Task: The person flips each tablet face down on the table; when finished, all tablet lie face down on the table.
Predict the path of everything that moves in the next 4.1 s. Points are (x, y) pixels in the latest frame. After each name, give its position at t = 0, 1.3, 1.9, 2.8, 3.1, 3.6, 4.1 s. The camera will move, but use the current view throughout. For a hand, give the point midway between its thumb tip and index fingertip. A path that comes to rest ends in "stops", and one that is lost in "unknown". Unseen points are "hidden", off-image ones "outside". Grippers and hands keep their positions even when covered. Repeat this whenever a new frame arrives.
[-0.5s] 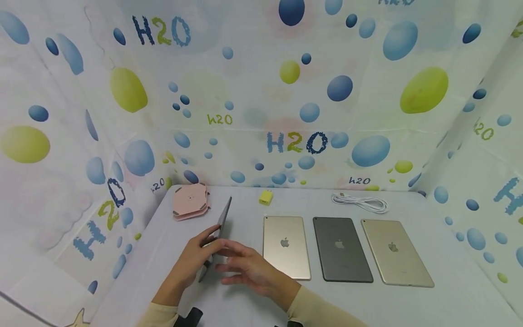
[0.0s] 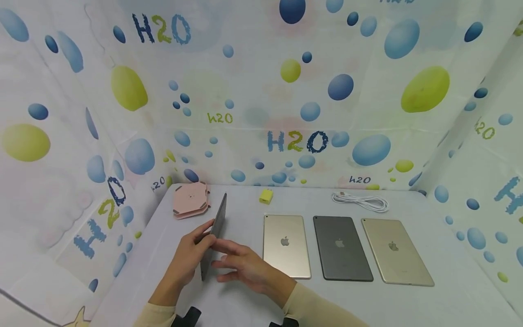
dark gray tablet: (214, 236) (221, 233) (224, 241) (226, 244) stops
left hand: (209, 227) (194, 232) (196, 242) (198, 249) stops
right hand: (209, 249) (236, 251) (239, 255) stops

